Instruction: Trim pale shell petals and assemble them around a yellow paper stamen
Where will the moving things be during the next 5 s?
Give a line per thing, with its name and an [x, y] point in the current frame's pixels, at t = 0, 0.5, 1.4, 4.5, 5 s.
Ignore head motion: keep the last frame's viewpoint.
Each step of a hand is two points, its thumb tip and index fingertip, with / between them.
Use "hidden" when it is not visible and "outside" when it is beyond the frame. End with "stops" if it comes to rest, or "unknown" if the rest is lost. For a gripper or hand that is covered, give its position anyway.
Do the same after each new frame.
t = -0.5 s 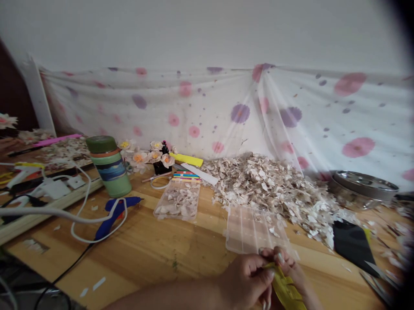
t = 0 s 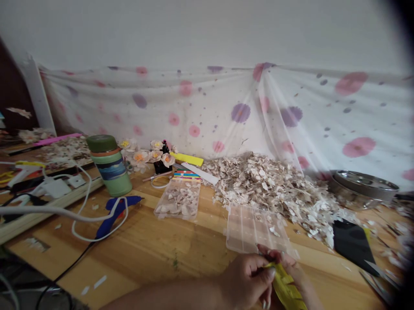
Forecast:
flat white strip: [201, 173] [201, 173] [201, 173] [215, 171] [210, 170]
right hand: [275, 256]/[270, 255] [276, 254]/[265, 250] [274, 241]/[265, 237] [202, 162]/[203, 161] [192, 172]/[193, 165]

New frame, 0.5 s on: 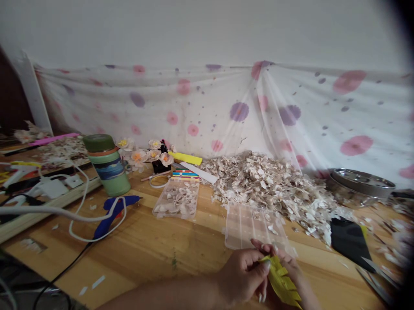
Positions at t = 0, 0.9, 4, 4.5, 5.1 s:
yellow fringed paper: [282, 281] [282, 279] hidden hidden [268, 257]
flat white strip: [199, 172] [199, 172] [213, 170] [208, 169] [203, 168]
right hand: [274, 252]/[263, 248] [272, 239]/[263, 236] [201, 161]/[202, 160] [191, 171]/[192, 164] [208, 165]/[207, 172]

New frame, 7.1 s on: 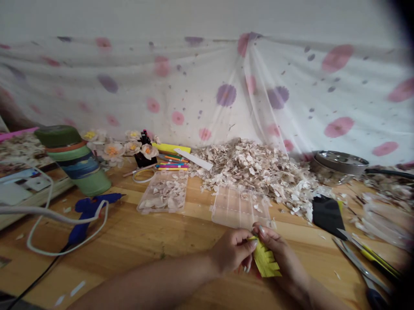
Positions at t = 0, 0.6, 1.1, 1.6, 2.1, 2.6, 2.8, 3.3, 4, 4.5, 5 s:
left hand: [260, 241]/[255, 252] [259, 240]/[254, 252] [259, 240]/[256, 251] [260, 238]/[255, 250] [260, 240]/[255, 253] [259, 239]/[254, 252] [258, 239]/[255, 251] [258, 243]/[256, 254] [256, 239]/[253, 255] [256, 243]/[249, 259] [257, 244]/[251, 260]
right hand: [257, 231]/[254, 236] [265, 228]/[253, 224] [261, 232]/[261, 237] [264, 227]/[253, 224] [260, 231]/[262, 238] [262, 227]/[256, 227] [262, 227]/[251, 222] [264, 233]/[259, 230] [263, 237]/[264, 246] [267, 233]/[267, 251] [263, 241]/[258, 241]

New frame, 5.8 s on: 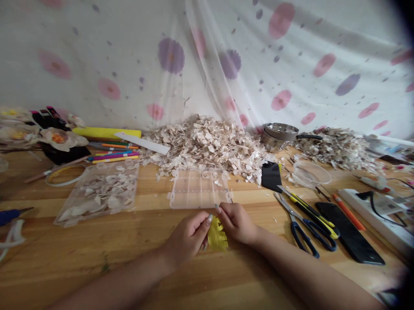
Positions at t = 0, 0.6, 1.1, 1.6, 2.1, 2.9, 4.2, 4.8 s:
left hand: [212, 218]/[206, 236] [212, 219]/[208, 235] [213, 218]/[208, 235] [209, 215]/[210, 225] [209, 214]/[209, 227] [210, 215]/[208, 229] [211, 216]/[211, 230] [213, 217]/[214, 224]
right hand: [216, 209]/[225, 222] [225, 203]/[212, 201] [216, 208]/[225, 222] [216, 220]/[212, 213] [213, 219]/[212, 215] [218, 215]/[217, 218] [217, 212]/[219, 221] [218, 211]/[217, 214]

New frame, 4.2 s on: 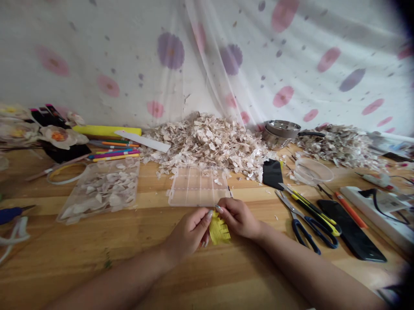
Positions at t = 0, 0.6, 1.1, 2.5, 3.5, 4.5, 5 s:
left hand: [213, 213]/[212, 228] [215, 214]/[215, 222] [213, 213]/[213, 222] [216, 216]/[216, 217] [215, 213]/[214, 219] [217, 216]/[219, 217] [216, 216]/[214, 220]

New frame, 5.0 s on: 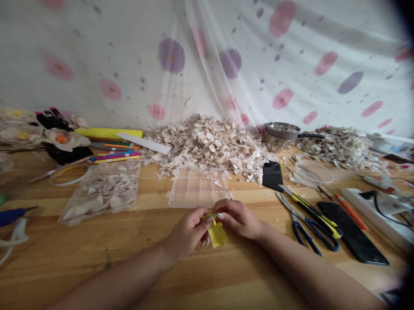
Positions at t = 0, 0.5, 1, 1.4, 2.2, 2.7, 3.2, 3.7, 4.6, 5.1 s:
right hand: [220, 216]/[214, 215] [216, 214]/[224, 228] [219, 218]/[216, 218] [217, 213]/[223, 227] [216, 213]/[222, 224] [215, 214]/[216, 219] [216, 210]/[218, 216] [216, 207]/[221, 221] [213, 210]/[222, 223] [214, 209]/[220, 219]

